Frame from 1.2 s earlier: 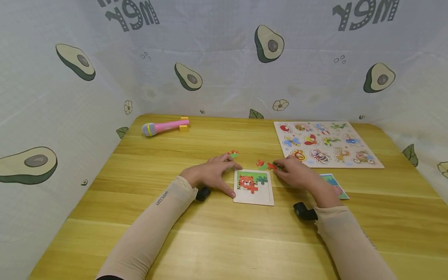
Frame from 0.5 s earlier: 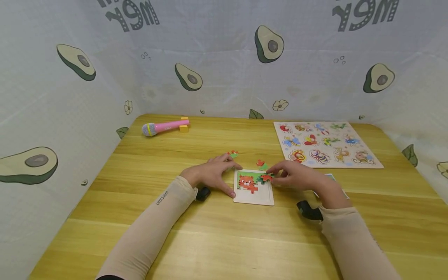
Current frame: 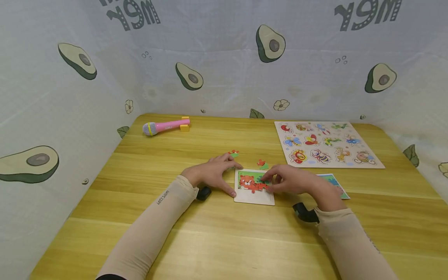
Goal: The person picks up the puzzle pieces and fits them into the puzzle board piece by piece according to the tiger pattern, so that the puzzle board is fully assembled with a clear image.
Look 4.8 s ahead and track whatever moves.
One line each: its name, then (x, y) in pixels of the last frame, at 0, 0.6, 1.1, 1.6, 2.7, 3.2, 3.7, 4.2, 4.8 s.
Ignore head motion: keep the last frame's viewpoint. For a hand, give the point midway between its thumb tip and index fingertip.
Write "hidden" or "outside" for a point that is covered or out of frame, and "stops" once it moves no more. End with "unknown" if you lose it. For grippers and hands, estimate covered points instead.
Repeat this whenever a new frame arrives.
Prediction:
left hand: (249, 183) (249, 183) (249, 183) (249, 183) (249, 182) (247, 173) (239, 167) stops

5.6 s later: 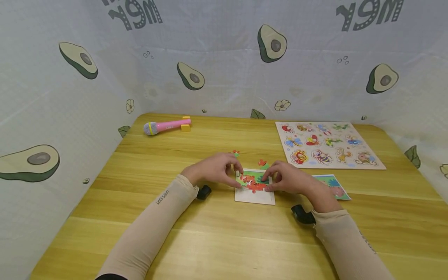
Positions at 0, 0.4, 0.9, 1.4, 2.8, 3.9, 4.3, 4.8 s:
green, orange and white puzzle piece: (240, 180) (243, 192) stops
left hand: (249, 183) (251, 193) (251, 195) (251, 195) (252, 195) (252, 195) (252, 195) (249, 185)

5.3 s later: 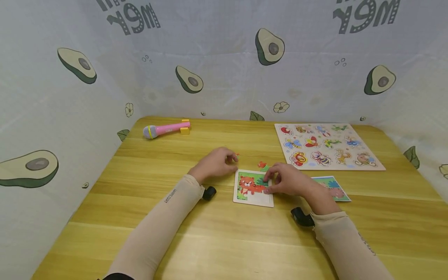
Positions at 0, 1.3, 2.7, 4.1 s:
orange and light green puzzle piece: (234, 156) (232, 155) (248, 191) (254, 195)
left hand: (245, 167) (242, 158) (257, 194) (262, 199)

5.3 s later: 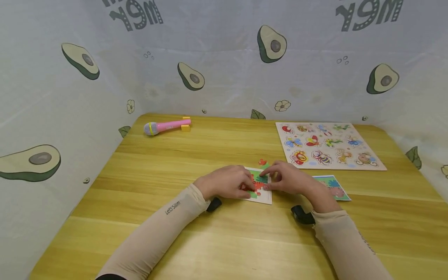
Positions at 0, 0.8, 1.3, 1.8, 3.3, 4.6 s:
tiger puzzle board: (253, 185) (252, 185) (252, 185) (251, 181) (244, 176) (245, 177)
orange and light green puzzle piece: (253, 192) (253, 194) (245, 182) stops
orange and green corner puzzle piece: (264, 163) (264, 164) (265, 163) (271, 166) (270, 169) (268, 172)
left hand: (261, 196) (259, 194) (251, 181) (249, 180) (242, 175) (243, 175)
right hand: (270, 183) (276, 168) (275, 167) (280, 170) stops

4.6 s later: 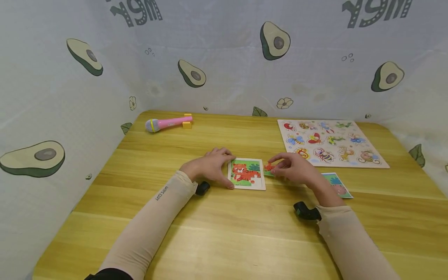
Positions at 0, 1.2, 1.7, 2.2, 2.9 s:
orange and green corner puzzle piece: (270, 170) (257, 180) (257, 179) stops
right hand: (279, 168) (264, 180) (265, 179) stops

